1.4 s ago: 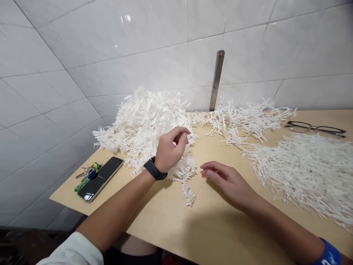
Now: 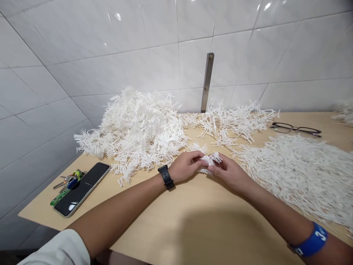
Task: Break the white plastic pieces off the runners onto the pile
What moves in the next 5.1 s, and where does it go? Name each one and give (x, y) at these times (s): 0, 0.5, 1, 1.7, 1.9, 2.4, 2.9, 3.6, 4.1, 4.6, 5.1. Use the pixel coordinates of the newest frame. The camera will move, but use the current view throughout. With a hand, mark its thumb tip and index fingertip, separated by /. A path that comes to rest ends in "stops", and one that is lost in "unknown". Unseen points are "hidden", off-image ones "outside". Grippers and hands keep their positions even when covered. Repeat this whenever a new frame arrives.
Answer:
left hand: (208, 163)/(207, 165) (209, 165)/(202, 174) (209, 161)/(207, 165) (209, 164)/(208, 165) (209, 163)/(208, 165) (209, 163)/(207, 169) (205, 164)/(204, 166) (212, 165)/(201, 173) (211, 163)/(203, 172) (209, 169)/(202, 174) (209, 167)/(205, 173)
right hand: (208, 165)/(208, 165) (205, 174)/(207, 176) (211, 161)/(214, 164) (205, 166)/(213, 173) (205, 168)/(214, 175) (212, 165)/(215, 172) (207, 167)/(218, 178) (206, 172)/(208, 180) (206, 171)/(209, 182) (206, 176)/(214, 187) (207, 176)/(214, 186)

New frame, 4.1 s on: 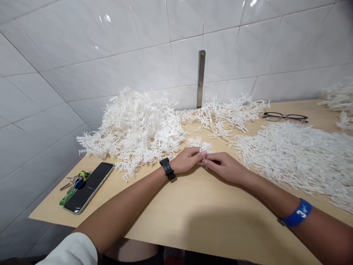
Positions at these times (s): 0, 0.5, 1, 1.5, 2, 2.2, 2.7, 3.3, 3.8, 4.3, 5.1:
left hand: (210, 153)/(203, 162) (209, 159)/(202, 165) (208, 156)/(205, 163) (207, 147)/(200, 156) (211, 157)/(205, 159) (212, 156)/(208, 162) (210, 153)/(205, 159) (202, 142)/(201, 147) (202, 143)/(201, 147) (209, 150)/(201, 153) (207, 147)/(207, 153)
right hand: (206, 161)/(209, 171) (206, 165)/(214, 175) (207, 165)/(214, 174) (217, 159)/(216, 157) (202, 159)/(205, 167) (202, 162)/(213, 170) (204, 158)/(215, 173) (217, 146)/(214, 160) (222, 146)/(223, 151) (213, 146)/(222, 162) (211, 147)/(212, 158)

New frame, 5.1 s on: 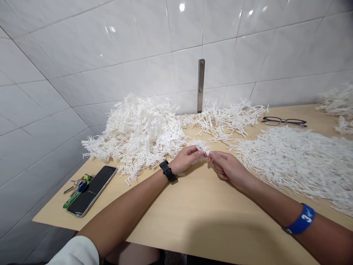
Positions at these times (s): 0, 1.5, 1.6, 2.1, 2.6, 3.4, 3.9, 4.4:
left hand: (208, 151)/(208, 156) (212, 157)/(207, 161) (212, 156)/(206, 162) (212, 158)/(206, 158) (213, 158)/(207, 160) (213, 158)/(207, 160) (213, 153)/(203, 164) (212, 155)/(206, 162)
right hand: (211, 151)/(213, 162) (207, 161)/(207, 167) (207, 161)/(206, 168) (204, 162)/(208, 162) (203, 164)/(208, 166) (203, 164)/(211, 170) (204, 163)/(212, 172) (205, 161)/(208, 169)

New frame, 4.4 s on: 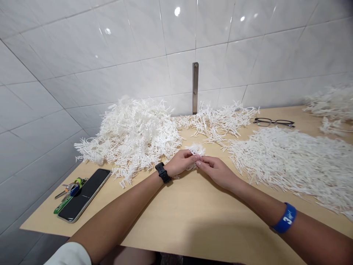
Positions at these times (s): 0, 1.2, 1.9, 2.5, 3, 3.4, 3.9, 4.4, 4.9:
bunch of white plastic runners: (196, 154) (195, 158) (195, 155) (190, 150) (189, 149) (196, 151) (197, 154) (198, 155) (197, 158)
left hand: (205, 156)/(201, 163) (198, 151)/(193, 160) (200, 152)/(197, 161) (194, 143)/(190, 152) (192, 142)/(189, 151) (206, 156)/(199, 159) (209, 161)/(208, 165) (206, 163)/(206, 171) (202, 160)/(206, 167)
right hand: (199, 162)/(202, 170) (199, 165)/(214, 175) (208, 151)/(214, 164) (208, 152)/(217, 164) (232, 153)/(236, 151) (202, 160)/(205, 161) (203, 160)/(209, 169) (206, 163)/(215, 172) (209, 160)/(211, 171)

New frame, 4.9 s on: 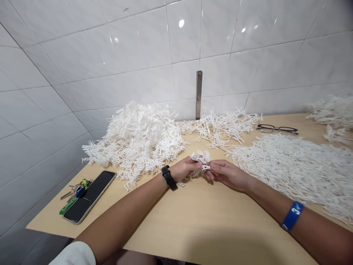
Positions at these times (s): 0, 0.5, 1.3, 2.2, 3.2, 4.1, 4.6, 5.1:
bunch of white plastic runners: (201, 163) (201, 162) (199, 158) (200, 166) (198, 159) (205, 172) (205, 177) (206, 170)
left hand: (207, 165)/(210, 171) (206, 160)/(207, 167) (206, 158)/(205, 161) (207, 167)/(209, 170) (200, 149)/(202, 162) (214, 168)/(206, 180) (216, 175)/(201, 183) (212, 167)/(212, 170)
right hand: (213, 165)/(215, 176) (214, 159)/(222, 171) (216, 153)/(215, 151) (210, 167)/(215, 180) (253, 147)/(246, 144) (208, 165)/(209, 167) (208, 166)/(218, 178) (213, 159)/(217, 172)

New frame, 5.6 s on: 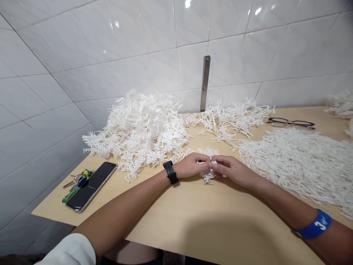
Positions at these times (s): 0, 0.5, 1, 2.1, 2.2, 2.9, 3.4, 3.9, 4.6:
bunch of white plastic runners: (208, 167) (210, 170) (204, 157) (209, 160) (210, 159) (207, 172) (200, 174) (197, 174) (205, 164)
left hand: (218, 165)/(209, 171) (216, 170)/(209, 174) (208, 148)/(213, 155) (219, 167)/(214, 163) (220, 167)/(214, 163) (217, 158)/(210, 165) (216, 160)/(207, 167) (209, 156)/(203, 161) (208, 148)/(206, 150)
right hand: (212, 164)/(218, 174) (220, 166)/(225, 180) (252, 132)/(248, 139) (207, 168)/(218, 170) (207, 170)/(219, 171) (209, 166)/(218, 177) (211, 170)/(220, 185) (216, 170)/(216, 190) (290, 160)/(274, 151)

